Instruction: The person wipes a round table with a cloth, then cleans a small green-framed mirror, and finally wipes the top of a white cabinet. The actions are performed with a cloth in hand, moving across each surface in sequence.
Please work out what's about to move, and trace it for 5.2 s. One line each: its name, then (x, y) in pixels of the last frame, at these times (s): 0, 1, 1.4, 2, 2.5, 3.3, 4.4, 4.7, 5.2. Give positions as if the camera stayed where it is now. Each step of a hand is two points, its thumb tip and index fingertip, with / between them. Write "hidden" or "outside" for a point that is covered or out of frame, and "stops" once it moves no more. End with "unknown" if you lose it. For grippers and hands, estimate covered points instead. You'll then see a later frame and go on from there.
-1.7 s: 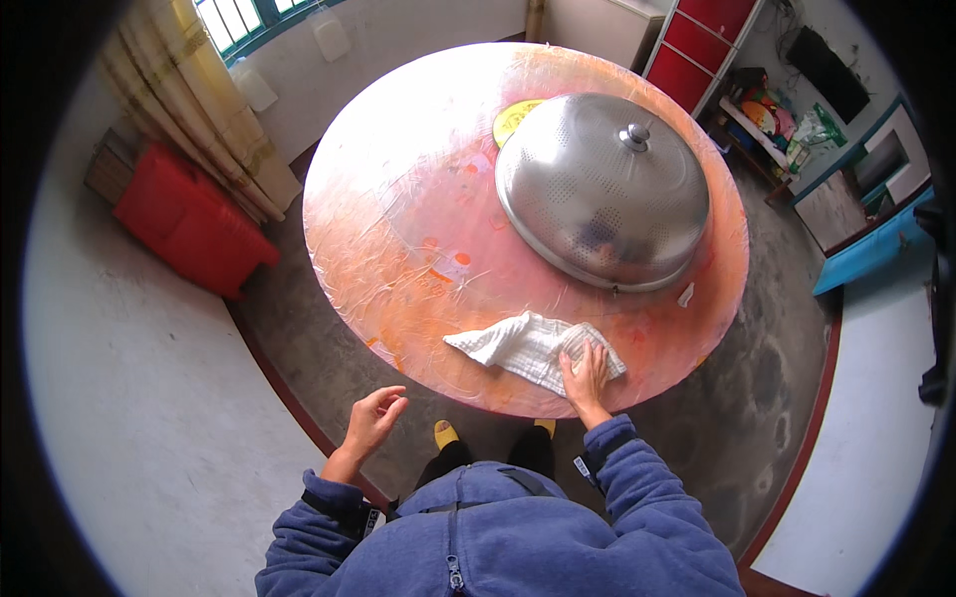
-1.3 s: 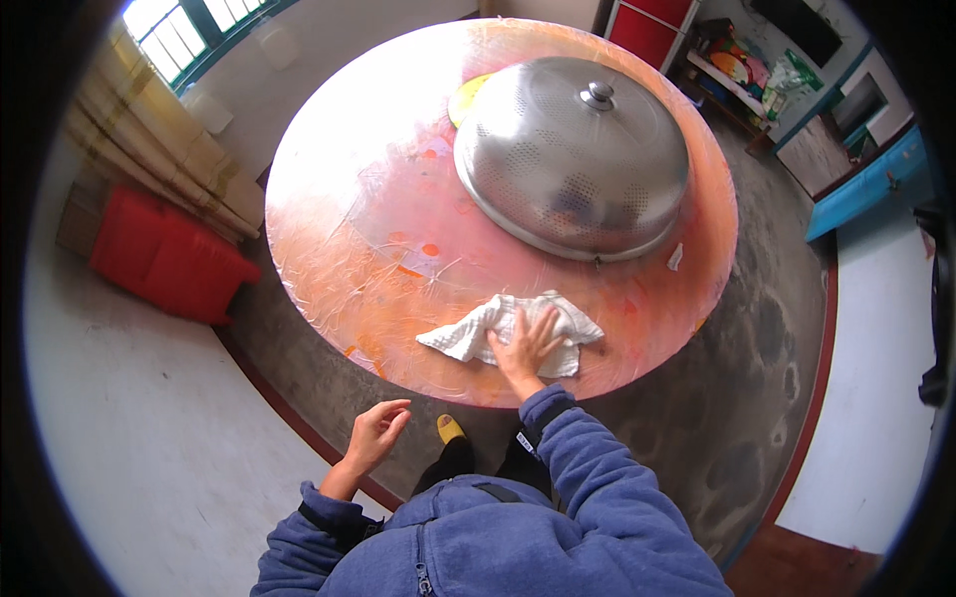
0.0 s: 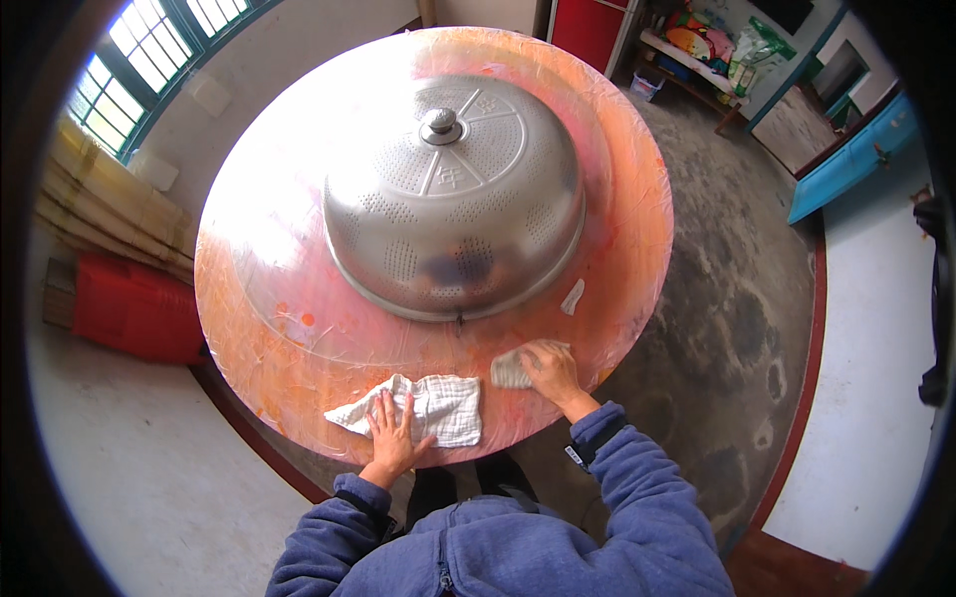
white cloth with pointed corner: (418, 410) (421, 406) (409, 409) (424, 408) (407, 409) (388, 422) (557, 338) stops
off-white striped rag: (523, 364) (569, 330) (569, 330) (552, 328) (464, 402) (614, 245) (622, 166) (629, 189) (615, 286)
small white scrap: (572, 297) (543, 311) hidden hidden hidden hidden hidden hidden hidden
left hand: (433, 440)/(407, 395) (429, 432)/(411, 390) (425, 400)/(439, 393) (416, 422)/(419, 414) (438, 429)/(413, 413) (427, 423)/(389, 414) (587, 322)/(566, 326) (588, 313)/(567, 322) (589, 307)/(568, 317)
right hand: (531, 352)/(530, 343) (545, 322)/(551, 315) (460, 408)/(465, 394) (558, 341)/(562, 320) (481, 411)/(470, 393) (619, 258)/(617, 247) (631, 170)/(627, 164) (639, 199)/(636, 189) (622, 281)/(610, 276)

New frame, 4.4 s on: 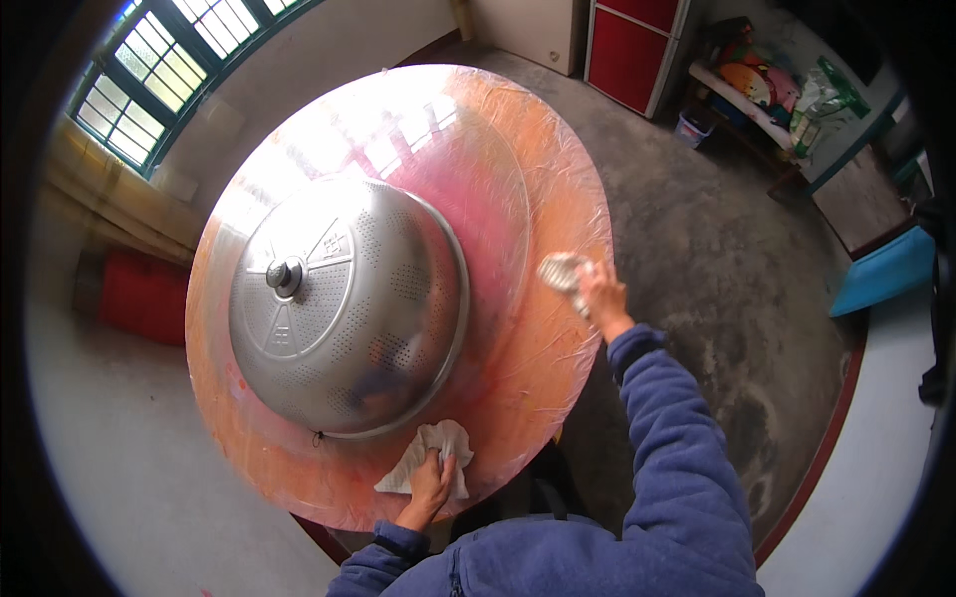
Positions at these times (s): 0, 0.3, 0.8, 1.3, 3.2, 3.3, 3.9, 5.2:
white cloth with pointed corner: (429, 458) (429, 458) (431, 460) (456, 458) (520, 365) (518, 364) (531, 348) (450, 238)
off-white striped rag: (566, 278) (564, 312) (494, 432) (561, 180) (521, 269) (512, 277) (429, 133) (370, 143)
left hand: (450, 459)/(437, 452) (455, 451)/(441, 448) (462, 444)/(448, 442) (473, 432)/(459, 439) (513, 339)/(519, 347) (511, 339)/(517, 346) (519, 319)/(512, 333) (479, 212)/(451, 213)
right hand: (579, 282)/(578, 273) (577, 324)/(576, 310) (511, 425)/(496, 418) (574, 185)/(569, 180) (541, 265)/(526, 266) (532, 274)/(515, 275) (445, 129)/(430, 126) (387, 142)/(371, 139)

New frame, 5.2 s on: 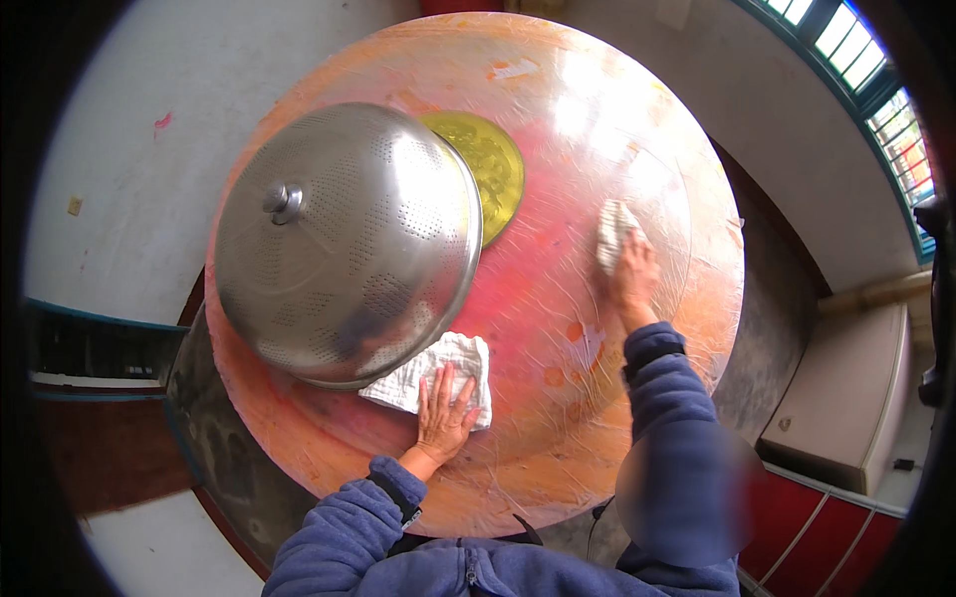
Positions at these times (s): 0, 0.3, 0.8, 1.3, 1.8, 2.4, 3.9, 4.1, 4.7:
white cloth with pointed corner: (438, 379) (427, 379) (443, 401) (374, 389) (364, 385) (408, 405) (373, 398) (358, 395) (390, 405)
off-white striped rag: (617, 237) (487, 345) (574, 345) (637, 336) (643, 319) (567, 260) (554, 379) (590, 355) (631, 337)
steel dome food cover: (348, 243) (350, 238) (362, 223) (352, 213) (349, 210) (347, 209) (358, 175) (360, 172) (362, 167)
left hand: (478, 410)/(472, 379) (464, 411)/(457, 381) (471, 436)/(471, 408) (413, 412)/(397, 382) (404, 408)/(387, 378) (446, 437)/(439, 405) (409, 426)/(392, 394) (400, 416)/(377, 387) (421, 440)/(415, 409)
right hand: (622, 261)/(627, 235) (515, 376)/(499, 350) (598, 374)/(597, 349) (639, 364)/(642, 341) (654, 346)/(656, 323) (588, 277)/(582, 256) (582, 398)/(572, 381) (595, 388)/(594, 368) (634, 361)/(640, 340)

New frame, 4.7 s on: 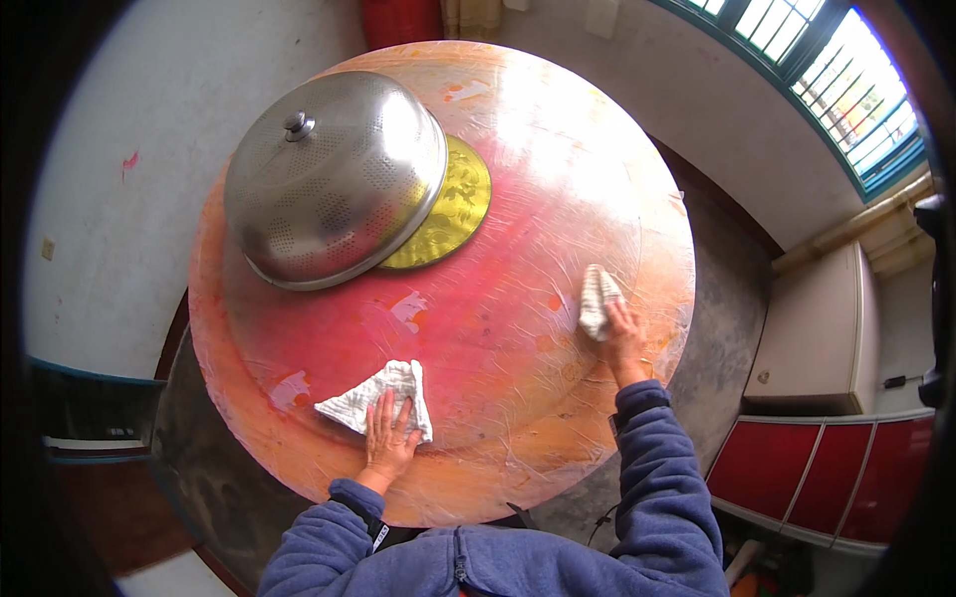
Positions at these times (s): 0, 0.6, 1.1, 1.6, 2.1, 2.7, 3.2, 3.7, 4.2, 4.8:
white cloth with pointed corner: (382, 401) (395, 400) (351, 397) (364, 399) (354, 395) (343, 393) (343, 393) (342, 391) (341, 388) (408, 400)
off-white striped rag: (599, 300) (451, 413) (603, 298) (518, 297) (427, 395) (570, 241) (587, 256) (460, 382) (611, 316) (529, 373)
steel dome food cover: (335, 179) (351, 158) (363, 147) (349, 151) (375, 146) (393, 137) (395, 137) (398, 137) (401, 137) (409, 133)
glass turntable with gold center: (426, 207) (420, 206) (416, 206) (403, 213) (420, 217) (433, 218) (432, 222) (432, 218) stops
left hand: (418, 434)/(408, 400) (438, 429)/(425, 396) (391, 418)/(370, 388) (410, 427)/(392, 394) (398, 415)/(376, 385) (386, 415)/(363, 386) (385, 415)/(361, 385) unknown
right hand: (607, 322)/(608, 301) (469, 439)/(452, 418) (604, 323)/(604, 302) (546, 318)/(536, 297) (466, 413)/(439, 401) (584, 258)/(581, 242) (614, 247)/(616, 230) (444, 425)/(419, 395) (599, 330)/(599, 304) (527, 398)/(508, 376)

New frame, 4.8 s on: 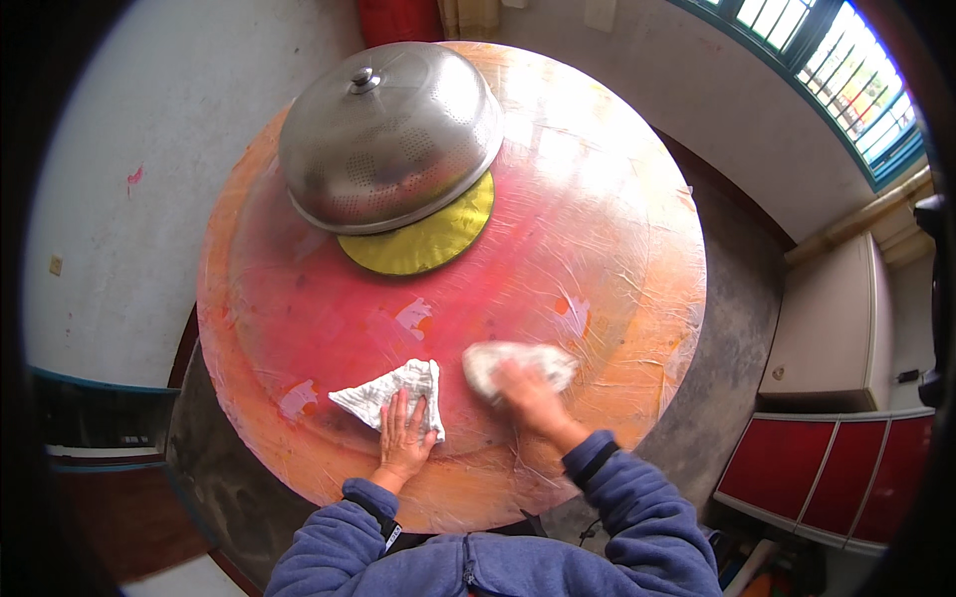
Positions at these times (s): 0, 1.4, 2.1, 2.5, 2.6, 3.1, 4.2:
white cloth with pointed corner: (396, 397) (355, 397) (373, 402) (383, 404) (381, 403) (398, 407) (392, 405)
off-white striped rag: (517, 370) (626, 309) (513, 319) (616, 334) (580, 371) (531, 365) (482, 467)
steel dome food cover: (390, 137) (450, 134) (476, 140) (492, 144) (496, 146) (501, 154) (504, 152)
glass turntable with gold center: (415, 213) (440, 222) (439, 224) (438, 225) (441, 225) (430, 226) (427, 219)
left hand: (433, 434)/(423, 400) (394, 422)/(373, 394) unknown
right hand: (516, 396)/(495, 373) (615, 310)/(625, 287) (506, 332)/(488, 303) (601, 341)/(609, 313) (563, 385)/(563, 355) (527, 383)/(508, 357) (475, 492)/(456, 477)

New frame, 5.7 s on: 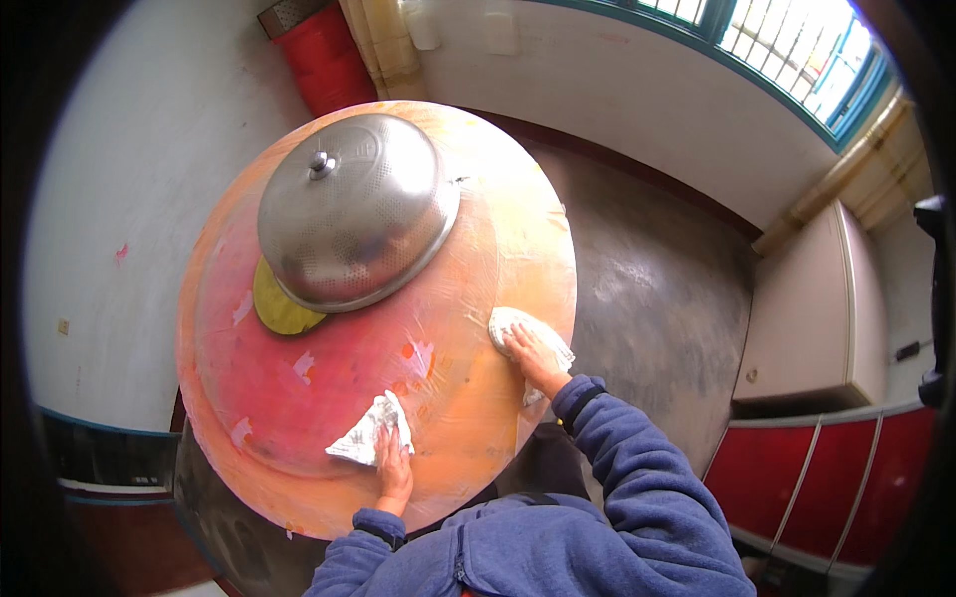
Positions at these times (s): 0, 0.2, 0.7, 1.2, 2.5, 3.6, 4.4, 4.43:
white cloth with pointed corner: (375, 431) (378, 434) (406, 417) (422, 392) (444, 341) (463, 274) (472, 255) (472, 253)
off-white striped rag: (529, 345) (550, 276) (511, 349) (515, 245) (513, 212) (503, 218) (506, 210) (506, 209)
steel dome food cover: (357, 212) (353, 216) (326, 214) stops
left hand: (405, 451)/(394, 428) (408, 442)/(394, 426) (433, 414)/(414, 406) (454, 387)/(433, 377) (468, 324)/(444, 319) (479, 263)/(458, 261) (486, 241)/(465, 244) (486, 240)/(465, 243)
right hand: (518, 354)/(505, 335) (538, 283)/(530, 265) (516, 374)/(493, 371) (507, 261)/(489, 244) (516, 224)/(493, 216) (520, 232)/(511, 241) (529, 219)/(517, 229) (527, 217)/(515, 227)

